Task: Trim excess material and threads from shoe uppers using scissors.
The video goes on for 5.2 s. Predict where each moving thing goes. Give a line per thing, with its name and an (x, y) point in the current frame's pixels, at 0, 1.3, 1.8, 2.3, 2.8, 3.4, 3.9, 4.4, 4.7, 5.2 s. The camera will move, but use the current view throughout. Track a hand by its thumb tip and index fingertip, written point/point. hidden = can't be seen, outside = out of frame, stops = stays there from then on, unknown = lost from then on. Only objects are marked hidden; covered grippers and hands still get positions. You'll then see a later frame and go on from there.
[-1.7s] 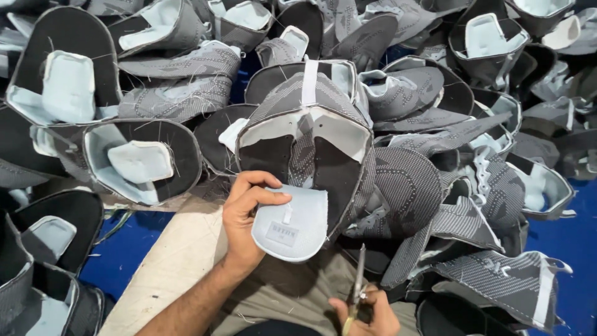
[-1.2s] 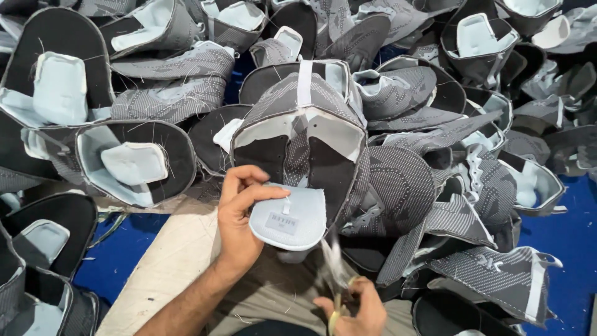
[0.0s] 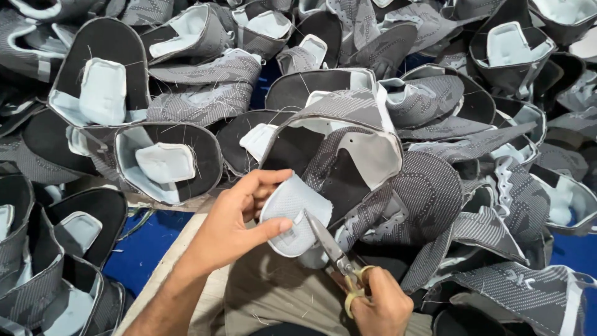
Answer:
yellow-handled scissors: (344, 266) hidden hidden hidden (247, 233) (364, 268) (342, 257) (344, 255) (344, 256) (364, 280)
gray knit shoe upper: (334, 170) (343, 255) stops
gray knit shoe upper: (250, 142) (275, 145) (241, 33) (253, 89) (208, 98) (331, 164) (323, 154) (314, 170) (316, 181) (331, 178)
gray knit shoe upper: (317, 90) (317, 90) (313, 104) (315, 113) (300, 63) stops
left hand: (289, 226)/(291, 178) (269, 169)/(274, 151) (221, 116)/(213, 101) (201, 163)/(192, 143) (185, 178)/(171, 167) (328, 228)/(330, 201) (313, 216)/(310, 196) (313, 220)/(308, 202) (311, 216)/(274, 165) (304, 203)/(293, 166)

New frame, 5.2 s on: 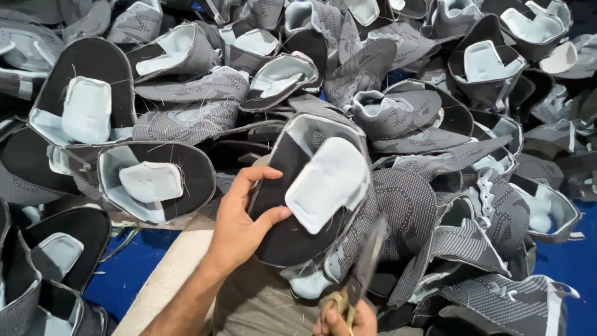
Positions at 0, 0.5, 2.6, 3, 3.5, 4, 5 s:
yellow-handled scissors: (353, 289) (338, 276) (360, 298) (356, 267) (351, 259) (349, 272) (347, 260)
gray knit shoe upper: (315, 189) (324, 206) (321, 207) stops
left hand: (289, 215)/(278, 178) (291, 217)/(293, 186) (339, 198)/(331, 190) (334, 191)/(328, 186) (333, 195)/(329, 191) (327, 194)/(321, 190) (326, 193)/(324, 187)
right hand: (329, 306)/(328, 305) (322, 301)/(322, 309) (369, 331)/(353, 316) (365, 300)/(353, 316) (370, 288)/(345, 304) (378, 301)/(349, 314) (371, 283)/(341, 303)

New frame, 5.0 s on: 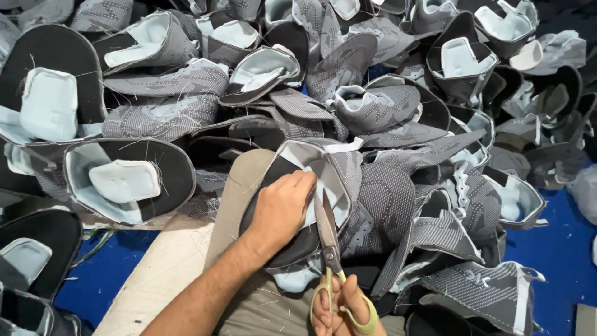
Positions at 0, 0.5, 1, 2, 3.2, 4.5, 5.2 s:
yellow-handled scissors: (332, 258) (327, 271) (323, 267) (327, 269) (331, 277) (330, 287) (336, 280)
gray knit shoe upper: (303, 203) (304, 204) (299, 201) (299, 201) (298, 196) (303, 186) (295, 184)
left hand: (311, 191)/(309, 186) (275, 178)/(275, 165) (213, 146)/(212, 130) (235, 175)/(232, 174) (251, 196)/(243, 170) (304, 212)/(300, 211) (236, 184)/(231, 166)
right hand: (357, 279)/(327, 301) (338, 281)/(322, 300) (327, 294)/(316, 311) (320, 296)/(320, 322) (351, 307)/(331, 297) (360, 329)/(323, 314) (360, 312)/(325, 314)

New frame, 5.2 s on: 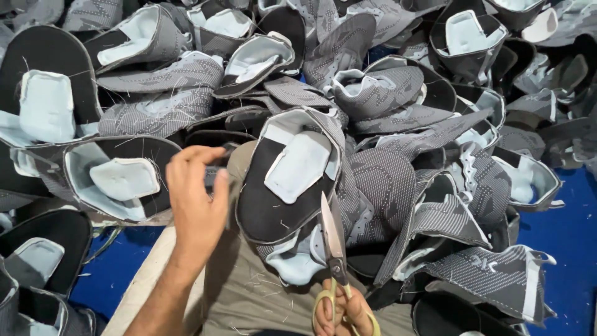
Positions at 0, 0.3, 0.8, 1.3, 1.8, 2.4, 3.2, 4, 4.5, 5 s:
yellow-handled scissors: (337, 269) (333, 251) (332, 245) (324, 252) (325, 253) (315, 257) (323, 258) (375, 279) (325, 280) (328, 274)
gray knit shoe upper: (291, 174) (298, 172) (296, 172) (293, 172) (296, 171) (287, 174) (282, 177) (320, 192) (322, 182) (322, 185)
left hand: (231, 175)/(225, 157) (308, 223)/(300, 198) (307, 225)/(296, 198) (263, 179)/(261, 175) (277, 188)/(280, 183) (281, 187)/(273, 180) (235, 160)/(239, 140) (291, 263)/(303, 241) (292, 211)/(291, 195) (281, 199)/(277, 193)
right hand: (361, 301)/(326, 302) (375, 278)/(329, 298) (364, 271)/(328, 280) (331, 275)/(321, 294) (329, 277)/(323, 295) (312, 285)/(310, 299) (326, 282)/(318, 298) (360, 311)/(347, 308) (350, 320)/(318, 311) (354, 306)/(332, 301)

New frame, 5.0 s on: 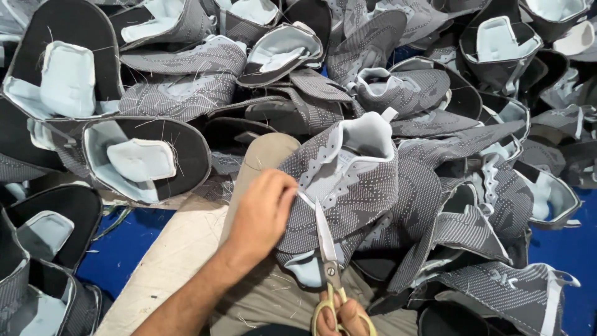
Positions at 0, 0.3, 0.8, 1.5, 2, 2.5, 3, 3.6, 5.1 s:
yellow-handled scissors: (331, 273) (332, 273) (324, 252) (346, 248) (354, 275) (338, 277) (334, 271) (334, 269) (344, 281)
gray knit shoe upper: (338, 183) (335, 182) (334, 178) (334, 185) (333, 162) (313, 191) (306, 192) (305, 195) (313, 184)
left hand: (296, 195)/(293, 188) (293, 191)/(292, 178) (289, 185)/(289, 181) (297, 201)/(277, 167) (293, 194)/(291, 159) (305, 242)/(306, 235) (311, 237)/(316, 224) (304, 309)/(305, 298) (292, 227)/(286, 211)
right hand: (356, 306)/(334, 300) (363, 301)/(336, 296) (348, 273)/(327, 300) (374, 285)/(340, 276) (353, 309)/(337, 296) (326, 307)/(326, 308) (324, 296)/(321, 307) (322, 293)/(320, 298) (332, 311)/(327, 311)

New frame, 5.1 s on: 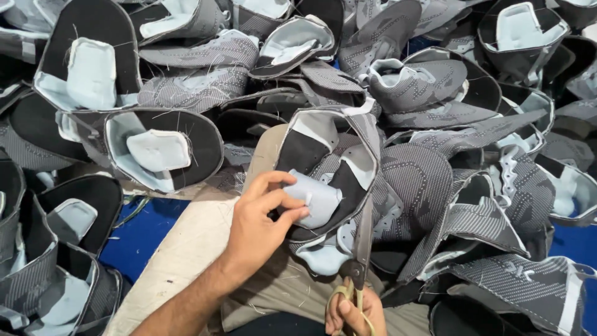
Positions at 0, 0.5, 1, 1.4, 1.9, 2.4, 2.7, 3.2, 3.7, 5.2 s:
yellow-handled scissors: (357, 273) (337, 289) (318, 277) (331, 277) (335, 279) (326, 272) (342, 275) (326, 272) (332, 279) (324, 275)
left hand: (305, 215)/(300, 198) (287, 192)/(283, 192) (293, 196)/(286, 196) (295, 197)/(290, 186) (298, 187)/(291, 185) (300, 194)/(295, 190) (290, 191)/(286, 188) (298, 201)/(294, 194) (299, 199)/(292, 193) (296, 202)/(288, 196)
right hand: (344, 301)/(339, 301) (358, 327)/(327, 307) (341, 319)/(322, 323) (349, 313)/(330, 317) (362, 322)/(332, 319) (361, 309)/(326, 315) (354, 309)/(328, 305) (340, 310)/(327, 315) (356, 316)/(327, 313) (338, 317)/(325, 319)

